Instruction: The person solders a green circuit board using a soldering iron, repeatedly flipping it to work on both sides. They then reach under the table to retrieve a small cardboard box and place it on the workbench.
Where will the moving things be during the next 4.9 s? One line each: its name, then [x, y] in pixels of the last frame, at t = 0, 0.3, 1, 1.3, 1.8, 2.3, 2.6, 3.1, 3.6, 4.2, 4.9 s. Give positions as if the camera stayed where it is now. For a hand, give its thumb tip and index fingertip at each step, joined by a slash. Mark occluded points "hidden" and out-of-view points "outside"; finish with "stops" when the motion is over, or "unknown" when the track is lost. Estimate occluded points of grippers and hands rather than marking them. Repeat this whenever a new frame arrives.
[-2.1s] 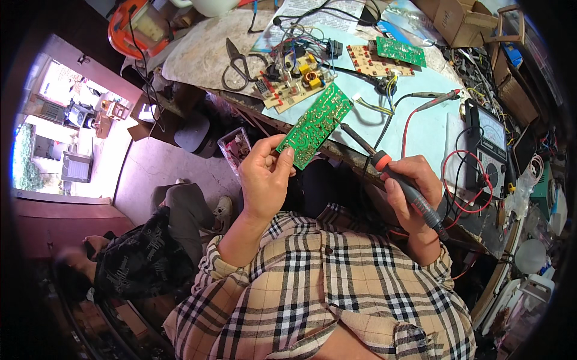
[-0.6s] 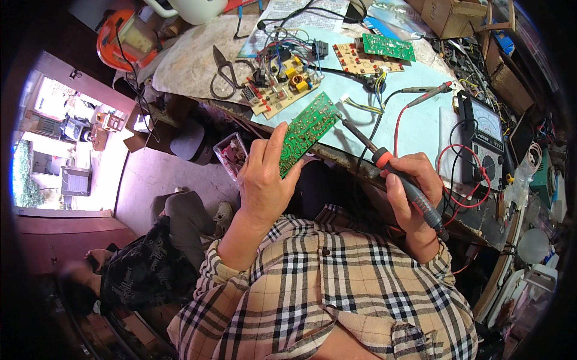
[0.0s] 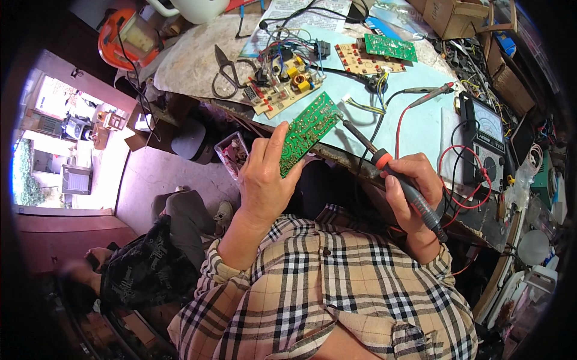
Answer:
long green circuit board: [307, 132] [306, 132] [305, 133] [305, 129] [284, 129] [288, 136] [292, 140] [298, 144] stops
left hand: [296, 164]/[284, 123] [298, 164]/[285, 124] [301, 164]/[281, 124] [303, 156]/[280, 123] [244, 130]/[295, 141] [255, 135]/[301, 148] [260, 137]/[305, 152] [265, 138]/[308, 152] [267, 140]/[308, 153] stops
right hand: [388, 178]/[394, 165] [386, 178]/[392, 164] [384, 178]/[389, 163] [397, 175]/[403, 160] [401, 175]/[406, 160] [398, 176]/[404, 160] [397, 176]/[403, 160] [397, 175]/[402, 161] [395, 177]/[401, 161] [392, 178]/[397, 163] [389, 180]/[392, 166]

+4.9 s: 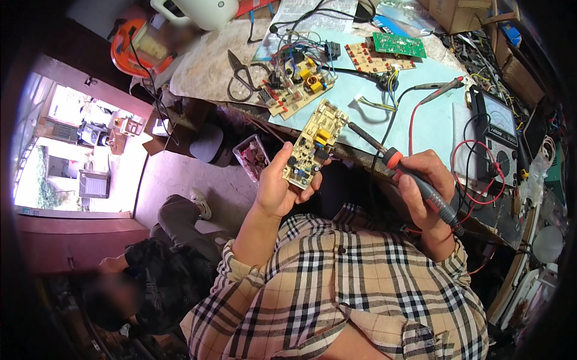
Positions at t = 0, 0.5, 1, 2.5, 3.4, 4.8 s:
gray and orange soldering iron: [403, 168] [404, 169] [404, 168] [404, 168] [412, 164] [421, 173]
left hand: [287, 142]/[323, 153] [284, 141]/[325, 155] [284, 141]/[326, 157] [285, 143]/[318, 153] [280, 141]/[312, 154] [316, 172]/[304, 137]
right hand: [402, 176]/[405, 162] [405, 177]/[407, 161] [405, 176]/[408, 160] [405, 176]/[406, 161] [413, 172]/[417, 156] [424, 169]/[423, 164]

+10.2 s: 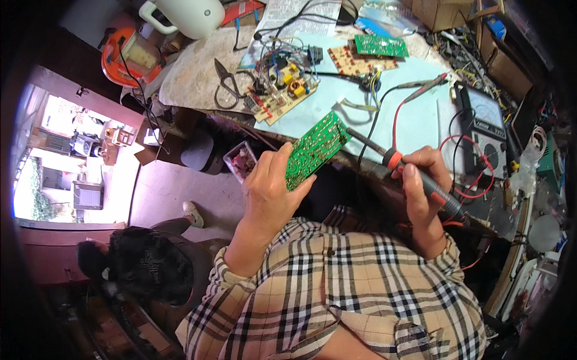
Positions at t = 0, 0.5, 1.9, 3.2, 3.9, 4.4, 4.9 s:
long green circuit board: [314, 149] [311, 151] [302, 138] [320, 94] [337, 82] [340, 88] [341, 91]
gray and orange soldering iron: [405, 169] [409, 165] [416, 153] [430, 157] [429, 158] [419, 153] [391, 152]
left hand: [307, 179]/[291, 147] [313, 180]/[292, 148] [303, 165]/[281, 137] [320, 118]/[298, 94] [338, 106]/[315, 83] [344, 115]/[318, 83] [295, 169]/[284, 153]
right hand: [408, 167]/[407, 161] [422, 162]/[420, 158] [437, 159]/[432, 153] [444, 159]/[437, 152] [436, 168]/[435, 156] [423, 164]/[425, 152] [407, 158]/[409, 146]

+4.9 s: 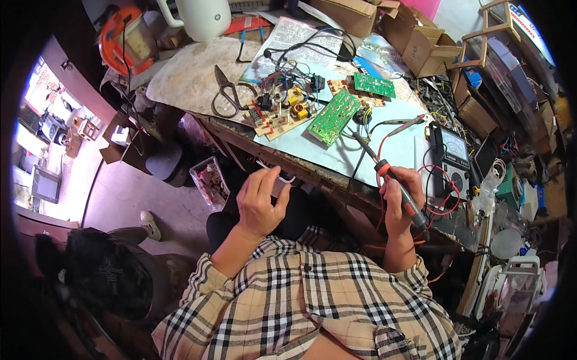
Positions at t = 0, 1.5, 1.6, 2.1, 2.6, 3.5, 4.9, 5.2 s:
gray and orange soldering iron: [387, 174] [546, 189] [544, 186] [531, 177] [511, 179] [511, 179] hidden hidden
left hand: [286, 185]/[279, 168] [246, 220]/[243, 220] [245, 221]/[242, 220] [247, 222]/[243, 222] [257, 220]/[254, 220] [278, 218]/[277, 216] [261, 186]/[260, 186] [272, 200]/[270, 199]
right hand: [392, 181]/[394, 172] [544, 178]/[539, 184] [542, 175]/[538, 181] [532, 171]/[534, 179] [521, 159]/[522, 154] [289, 187]/[288, 181] [319, 126]/[326, 125] [326, 140]/[329, 137]

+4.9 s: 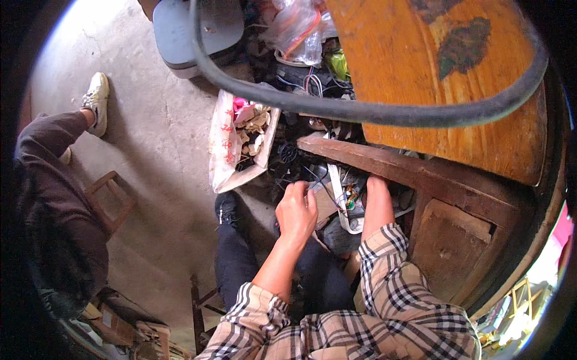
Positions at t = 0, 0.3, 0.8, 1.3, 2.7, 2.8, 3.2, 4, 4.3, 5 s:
small black transformer: hidden hidden [351, 141] [368, 143] [353, 147] [346, 142] [350, 143] [364, 149] stops
left hand: [309, 190]/[305, 186] [308, 208]/[304, 204] [290, 166]/[285, 165] [307, 191]/[301, 188] [307, 195]/[298, 191] [307, 197]/[299, 193] [306, 201]/[298, 198] [304, 207]/[296, 203] stops
right hand: [383, 147]/[386, 146] [375, 160]/[378, 157] [353, 185]/[357, 179] [356, 148]/[379, 140] [344, 148]/[356, 136] [330, 142]/[348, 129] [338, 145]/[350, 133] [375, 115]/[368, 110] [378, 118]/[376, 112] [380, 116]/[375, 114]

